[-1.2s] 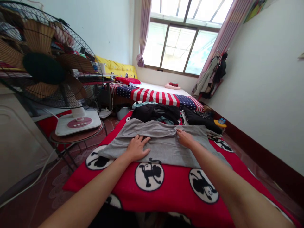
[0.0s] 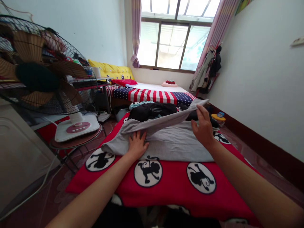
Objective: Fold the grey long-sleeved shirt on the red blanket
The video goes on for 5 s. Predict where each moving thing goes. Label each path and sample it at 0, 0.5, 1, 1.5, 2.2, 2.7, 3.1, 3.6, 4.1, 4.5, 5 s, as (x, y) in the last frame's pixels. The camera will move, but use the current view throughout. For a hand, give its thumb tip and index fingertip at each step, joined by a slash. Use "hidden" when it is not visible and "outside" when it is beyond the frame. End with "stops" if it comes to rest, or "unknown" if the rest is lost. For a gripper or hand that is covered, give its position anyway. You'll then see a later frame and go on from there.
left hand: (148, 143)/(146, 131) (126, 146)/(130, 142) (123, 137)/(128, 135) (118, 144)/(124, 147) (150, 139)/(147, 137) (140, 139)/(139, 134) (123, 141)/(118, 147) (123, 144)/(122, 143) (152, 142)/(157, 143) (155, 145)/(158, 143) (158, 149)/(159, 143)
right hand: (193, 121)/(194, 107) (206, 154)/(202, 152) (201, 148)/(199, 139) (207, 155)/(204, 153) (176, 142)/(176, 142) (176, 139)/(176, 139) (176, 139)/(175, 138) (176, 139)/(175, 139) (176, 140)/(175, 138) (198, 143)/(202, 139) (205, 146)/(206, 144)

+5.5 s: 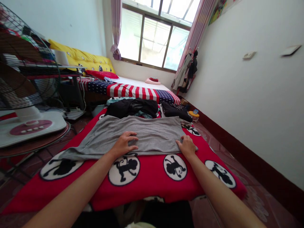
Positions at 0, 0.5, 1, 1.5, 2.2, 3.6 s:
grey long-sleeved shirt: (142, 135) (141, 135) (142, 136) (141, 135) (140, 135) (145, 150)
left hand: (138, 147)/(139, 140) (139, 150)/(141, 138) (139, 151)/(142, 138) (140, 151)/(142, 137) (124, 152)/(124, 138) (90, 175)/(108, 161)
right hand: (178, 140)/(181, 138) (181, 137)/(181, 137) (183, 137)/(184, 137) (149, 144)/(149, 134) (156, 151)/(155, 140) (198, 168)/(186, 161)

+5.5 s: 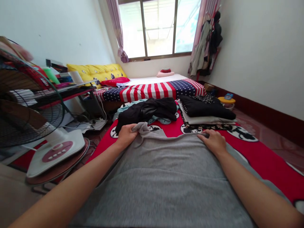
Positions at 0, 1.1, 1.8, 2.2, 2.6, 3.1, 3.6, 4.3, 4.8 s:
grey long-sleeved shirt: (169, 174) (175, 181) (168, 174) (167, 175) (169, 176) (168, 177) (168, 175) (167, 174) (167, 171)
left hand: (140, 131)/(141, 130) (143, 101)/(141, 103) (119, 145)/(113, 147) (128, 150)/(127, 136) (117, 141)/(119, 138) (118, 146)/(121, 142) (115, 130)/(109, 137) (113, 135)/(113, 133) (144, 108)/(135, 101)
right hand: (199, 134)/(202, 134) (201, 134)/(202, 134) (201, 134)/(202, 133) (199, 135)/(199, 132) (194, 136)/(195, 133) (194, 136)/(195, 135) (195, 135)/(195, 135) (195, 135)/(198, 131) (197, 134)/(199, 132)

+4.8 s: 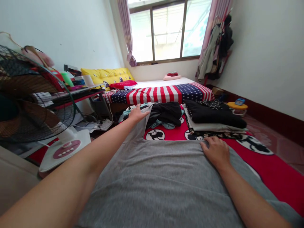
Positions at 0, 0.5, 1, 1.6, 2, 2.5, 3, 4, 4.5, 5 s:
grey long-sleeved shirt: (169, 179) (168, 180) (168, 183) (163, 181) (162, 180) (161, 198) (161, 200) (161, 214) (156, 214) (152, 221)
left hand: (148, 112)/(140, 105) (149, 114)/(148, 106) (123, 140)/(126, 141) (126, 148)/(134, 138) (116, 143)/(123, 137) (107, 156)/(115, 152) (112, 171)/(111, 171) (118, 169)/(125, 161) (86, 221)/(102, 203) (82, 211)/(88, 199)
right hand: (202, 142)/(205, 139) (201, 142)/(203, 139) (202, 143)/(203, 141) (205, 145)/(203, 139) (231, 145)/(229, 141) (265, 177)/(247, 169) (263, 173)/(250, 169) (146, 186)/(144, 154) outside outside

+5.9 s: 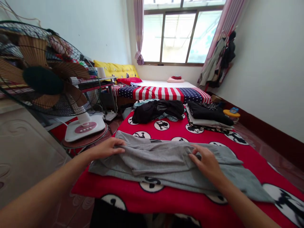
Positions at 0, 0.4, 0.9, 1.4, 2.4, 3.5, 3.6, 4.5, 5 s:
left hand: (125, 152)/(123, 153) (136, 135)/(133, 137) (138, 136)/(135, 136) (134, 140)/(135, 143) (128, 142)/(130, 145) (153, 156)/(155, 150) (154, 157)/(155, 150) (153, 155)/(155, 143) (155, 159)/(158, 148)
right hand: (190, 154)/(193, 156) (211, 134)/(215, 133) (209, 149)/(206, 148) (166, 155)/(160, 155) (142, 165)/(143, 164) (203, 144)/(207, 141) (202, 145)/(205, 144) (211, 147)/(211, 142) (217, 150)/(214, 144)

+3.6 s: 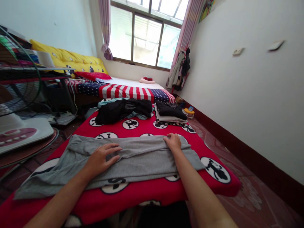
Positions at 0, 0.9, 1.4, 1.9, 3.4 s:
left hand: (120, 157)/(122, 149) (119, 154)/(122, 142) (121, 158)/(125, 147) (122, 160)/(124, 145) (123, 152)/(123, 143)
right hand: (165, 137)/(168, 136) (171, 137)/(171, 134) (175, 139)/(173, 135) (151, 144)/(150, 137) (148, 143)/(151, 135)

